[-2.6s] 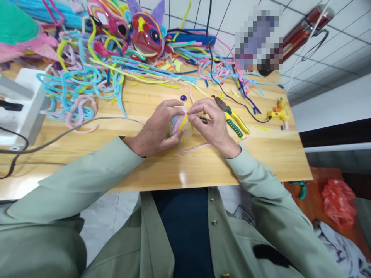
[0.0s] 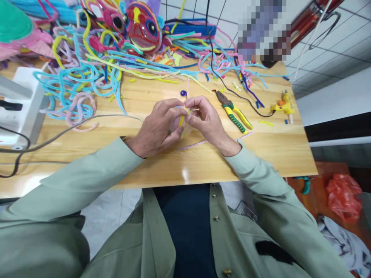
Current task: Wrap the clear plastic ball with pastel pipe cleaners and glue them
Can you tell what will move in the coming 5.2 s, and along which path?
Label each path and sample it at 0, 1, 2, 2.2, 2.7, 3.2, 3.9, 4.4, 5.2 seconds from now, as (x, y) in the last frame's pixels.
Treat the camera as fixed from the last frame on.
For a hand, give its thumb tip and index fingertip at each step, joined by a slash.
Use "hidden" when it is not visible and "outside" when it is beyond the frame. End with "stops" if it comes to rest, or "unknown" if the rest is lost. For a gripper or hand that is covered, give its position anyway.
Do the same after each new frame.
clear plastic ball wrapped with pastel pipe cleaners: (179, 122) (180, 123) (180, 124) (180, 125) (180, 125) (180, 127) stops
left hand: (183, 127)/(189, 115) (182, 124)/(189, 114) (185, 129)/(190, 111) (185, 130)/(190, 110) (188, 137)/(189, 112) stops
right hand: (183, 116)/(185, 107) (179, 114)/(183, 108) (182, 116)/(184, 110) (186, 112)/(186, 110) (187, 115)/(187, 113) (184, 119)/(185, 111) (185, 125)/(185, 116) (188, 120)/(182, 112) (185, 123)/(181, 108)

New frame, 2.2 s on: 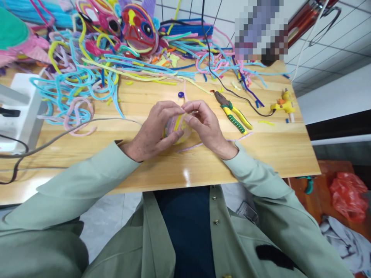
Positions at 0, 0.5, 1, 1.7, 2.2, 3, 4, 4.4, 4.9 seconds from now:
left hand: (183, 132)/(187, 112) (185, 140)/(186, 114) (187, 142)/(189, 115) (184, 141)/(186, 115) (184, 142)/(190, 121) (184, 141)/(189, 120) (185, 143)/(190, 120) (186, 143)/(190, 121) (184, 140)/(190, 121)
right hand: (183, 115)/(183, 112) (183, 118)/(184, 115) (181, 121)/(182, 113) (182, 128)/(182, 119) (184, 123)/(179, 114) (182, 126)/(178, 110) (183, 123)/(177, 112) (180, 130)/(175, 111) (179, 137)/(174, 111)

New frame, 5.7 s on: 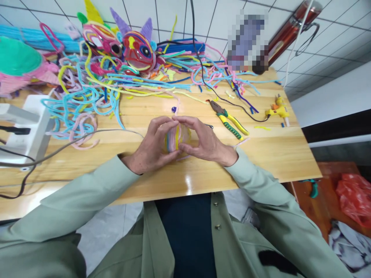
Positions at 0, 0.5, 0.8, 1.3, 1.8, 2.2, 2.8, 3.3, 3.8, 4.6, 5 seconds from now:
left hand: (182, 150)/(180, 123) (181, 153)/(185, 129) (183, 155)/(185, 131) (181, 152)/(182, 135) (181, 151)/(183, 136) (181, 150)/(185, 132) (181, 150)/(187, 131) (182, 150)/(185, 133) (182, 152)/(183, 130) (181, 154)/(183, 144) (181, 153)/(184, 145)
right hand: (176, 152)/(174, 121) (181, 137)/(173, 124) (182, 139)/(175, 125) (179, 140)/(177, 129) (180, 142)/(181, 132) (179, 140)/(180, 132) (181, 135)/(181, 132) (179, 139)/(182, 134) (180, 136)/(183, 132) (184, 136)/(185, 134) (184, 136)/(186, 133)

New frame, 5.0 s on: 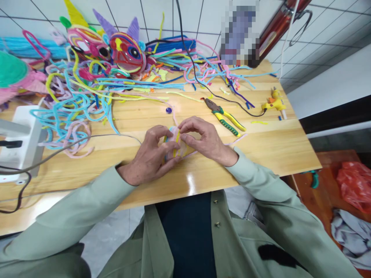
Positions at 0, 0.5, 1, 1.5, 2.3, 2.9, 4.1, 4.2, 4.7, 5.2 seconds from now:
clear plastic ball wrapped with pastel pipe cleaners: (175, 144) (177, 146) (172, 148) (169, 151) (168, 149) (168, 150) (172, 146) stops
left hand: (178, 155)/(179, 147) (177, 155)/(182, 145) (176, 159)/(179, 143) (176, 161)/(178, 140) (175, 159)/(176, 142) (174, 160)/(180, 147) (175, 161)/(183, 155) (174, 160)/(184, 155) (175, 160)/(182, 153) (177, 162)/(180, 143)
right hand: (178, 138)/(181, 135) (177, 138)/(181, 135) (176, 141)/(176, 138) (175, 144)/(173, 140) (174, 145)/(172, 132) (177, 141)/(176, 138) (180, 138)/(177, 128) (180, 140)/(175, 130) (179, 140)/(179, 136) (176, 138)/(176, 136)

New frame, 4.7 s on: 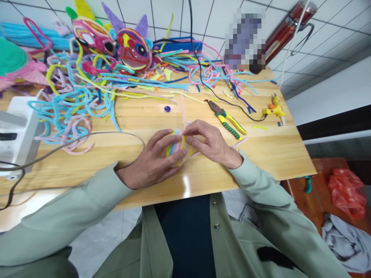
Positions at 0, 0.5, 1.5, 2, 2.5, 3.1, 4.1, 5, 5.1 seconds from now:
clear plastic ball wrapped with pastel pipe cleaners: (176, 147) (176, 149) (177, 144) (175, 147) (172, 146) (170, 144) stops
left hand: (178, 161)/(187, 154) (180, 163)/(186, 144) (175, 159)/(174, 127) (172, 148)/(174, 129) (170, 145)/(174, 129) (171, 148)/(171, 128) (171, 144)/(166, 130) stops
right hand: (185, 140)/(183, 137) (182, 139)/(181, 136) (173, 154)/(174, 131) (173, 159)/(170, 136) (170, 159)/(167, 139) (171, 161)/(173, 131) (171, 162)/(168, 139) (171, 161)/(165, 141) (171, 161)/(165, 140)

